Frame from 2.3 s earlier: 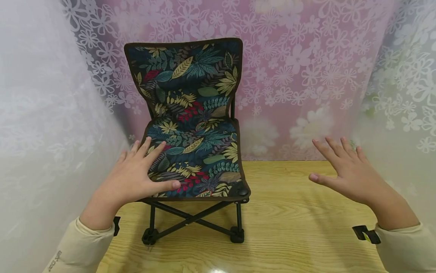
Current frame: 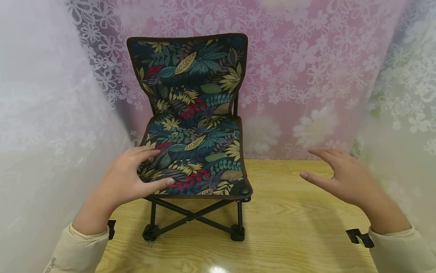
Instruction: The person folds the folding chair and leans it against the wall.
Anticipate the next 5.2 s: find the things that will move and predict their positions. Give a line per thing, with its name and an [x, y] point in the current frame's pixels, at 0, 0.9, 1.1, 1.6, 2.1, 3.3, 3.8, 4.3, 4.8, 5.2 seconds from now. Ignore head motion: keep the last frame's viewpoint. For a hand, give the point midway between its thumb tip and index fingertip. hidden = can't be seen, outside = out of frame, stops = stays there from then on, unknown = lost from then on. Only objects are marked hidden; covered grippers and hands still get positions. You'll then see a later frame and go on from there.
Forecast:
left hand: [171, 165] [165, 170] [165, 171] [164, 174] [161, 175] [158, 180] [157, 182] [157, 183] [157, 185] [155, 187]
right hand: [308, 163] [302, 164] [299, 164] [296, 165] [290, 164] [280, 167] [272, 172] [267, 172] [262, 174] [256, 176]

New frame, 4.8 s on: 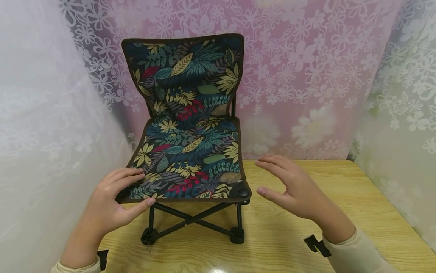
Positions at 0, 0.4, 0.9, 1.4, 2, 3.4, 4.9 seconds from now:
right hand: [261, 175] [255, 178] [248, 182] [243, 186] [234, 191] [225, 192] [225, 195]

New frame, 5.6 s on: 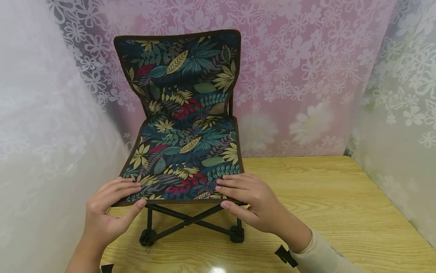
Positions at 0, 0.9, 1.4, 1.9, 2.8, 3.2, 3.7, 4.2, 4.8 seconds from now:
leaf-patterned folding chair: [187, 134] [186, 135] [185, 135] [185, 135] [182, 136] [180, 135] [179, 135] [177, 136] [174, 136]

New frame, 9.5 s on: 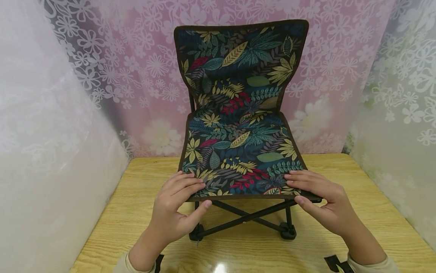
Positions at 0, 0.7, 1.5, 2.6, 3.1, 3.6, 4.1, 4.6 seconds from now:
right hand: [295, 190] [296, 191] [300, 192] [308, 195] stops

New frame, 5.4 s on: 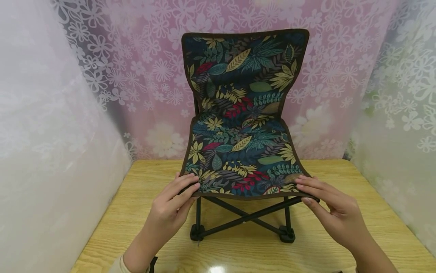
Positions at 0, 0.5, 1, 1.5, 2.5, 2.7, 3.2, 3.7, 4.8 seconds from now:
left hand: [203, 190] [203, 188] [205, 185] [206, 184] [208, 181] [209, 181] [210, 179] [212, 176] [216, 169]
right hand: [304, 192] [303, 191] [303, 188] [302, 186] [301, 183] [301, 183] [301, 181] [300, 178] [297, 170]

